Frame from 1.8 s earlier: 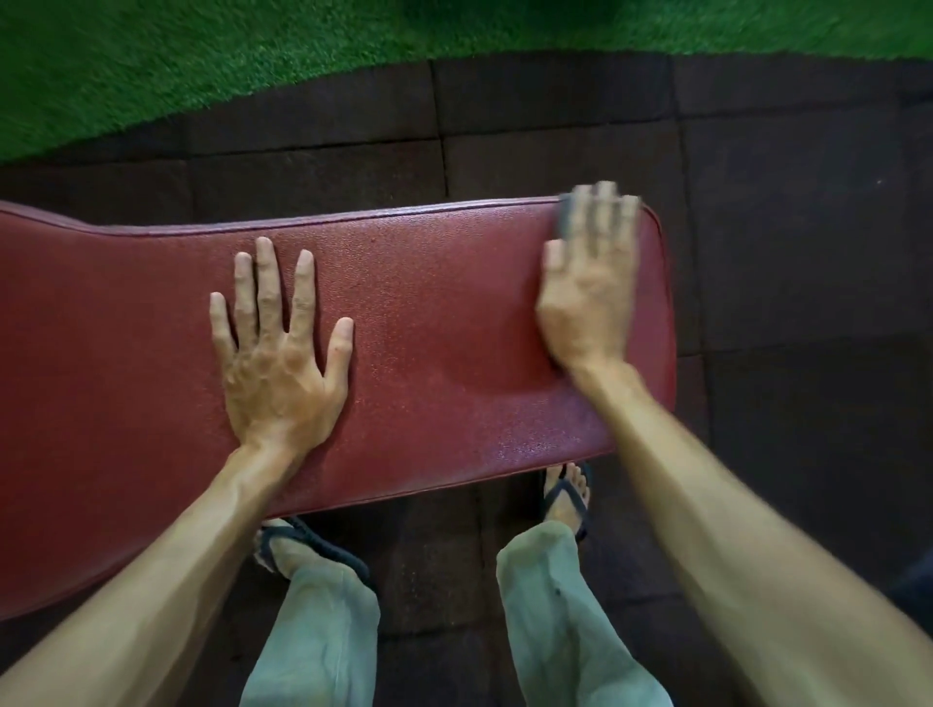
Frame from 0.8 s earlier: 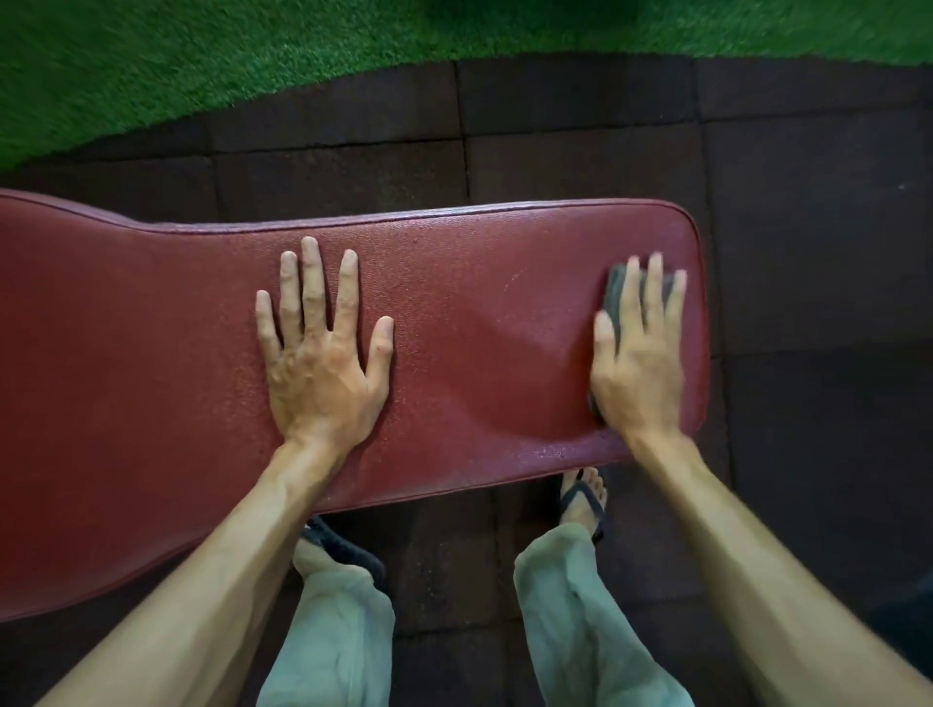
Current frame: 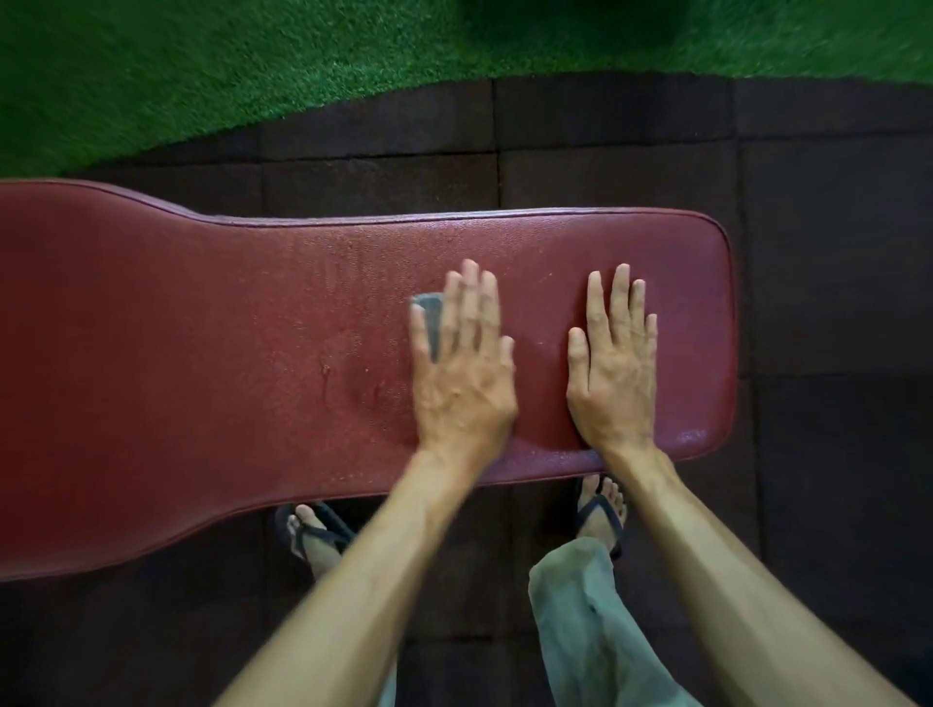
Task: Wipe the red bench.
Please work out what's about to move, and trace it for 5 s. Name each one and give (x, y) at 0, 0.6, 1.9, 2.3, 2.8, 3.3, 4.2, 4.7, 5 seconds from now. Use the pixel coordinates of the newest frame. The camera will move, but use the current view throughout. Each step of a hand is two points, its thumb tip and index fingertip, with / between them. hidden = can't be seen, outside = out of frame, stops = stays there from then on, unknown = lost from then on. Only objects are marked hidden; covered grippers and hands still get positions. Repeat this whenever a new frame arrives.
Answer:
folded dark gray rag: (453, 367) (318, 283) (95, 446) outside outside outside outside (48, 398) (275, 350)
left hand: (503, 339)/(477, 277) (373, 252)/(340, 195) (147, 400)/(100, 345) outside outside outside (47, 452)/(1, 391) (96, 359)/(41, 306) (321, 340)/(317, 276)
right hand: (581, 332)/(603, 275) (566, 334)/(598, 278) (359, 362)/(382, 302) (296, 358)/(321, 299) (180, 359)/(208, 298) (90, 360)/(106, 297) (310, 390)/(340, 327) (359, 383)/(378, 320) (404, 382)/(441, 322)

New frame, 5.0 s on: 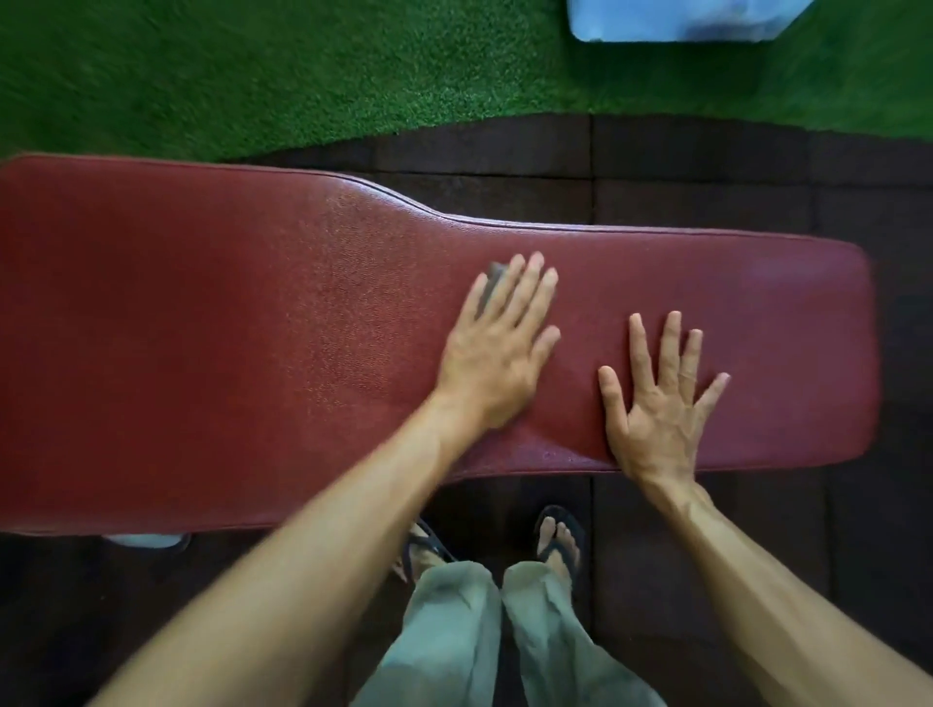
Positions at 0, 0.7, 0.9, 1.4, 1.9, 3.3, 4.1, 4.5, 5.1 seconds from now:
folded dark gray rag: (497, 335) (499, 291) (551, 404) (577, 376) (590, 332) (764, 385) (846, 363) (770, 360) outside
left hand: (549, 328)/(542, 273) (541, 262)/(513, 211) (598, 385)/(558, 329) (620, 351)/(575, 302) (629, 305)/(583, 260) (675, 357)/(657, 306) (680, 356)/(659, 304) (680, 357)/(658, 306) outside
right hand: (609, 371)/(641, 321) (692, 352)/(703, 298) (719, 369)/(735, 315) (774, 370)/(794, 319) (784, 371)/(798, 322) (733, 377)/(767, 330) (820, 338)/(872, 305) (772, 353)/(795, 306) outside

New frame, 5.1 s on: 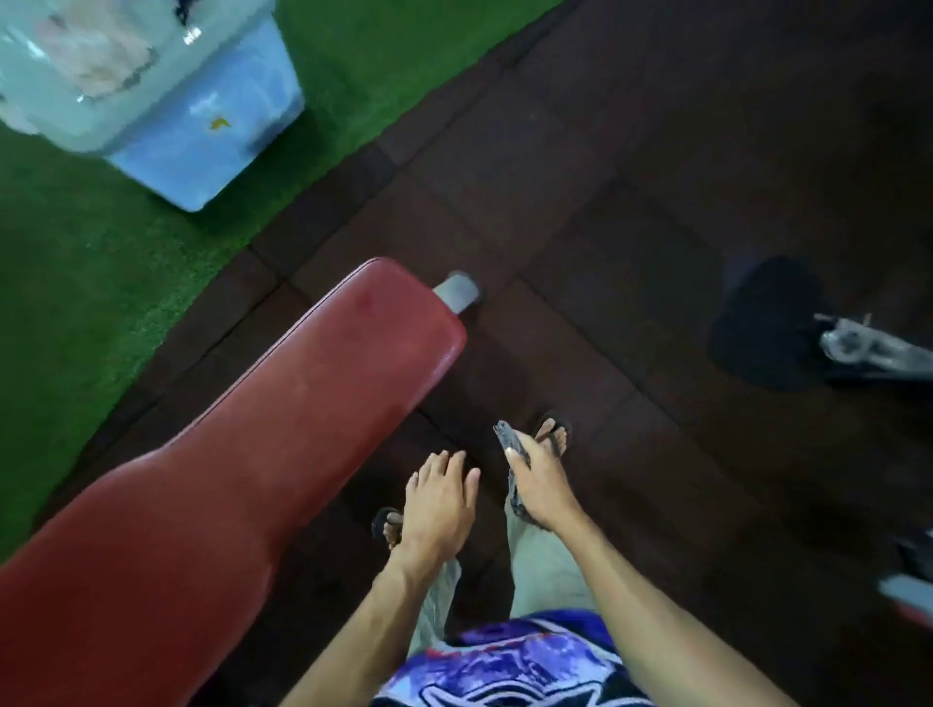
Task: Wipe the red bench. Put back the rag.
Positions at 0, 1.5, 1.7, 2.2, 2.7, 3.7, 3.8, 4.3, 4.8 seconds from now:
folded dark gray rag: (515, 466) outside outside outside outside outside outside outside outside
left hand: (473, 471)/(460, 452) outside outside outside outside outside outside outside outside
right hand: (511, 451)/(503, 436) outside outside outside outside outside outside outside outside

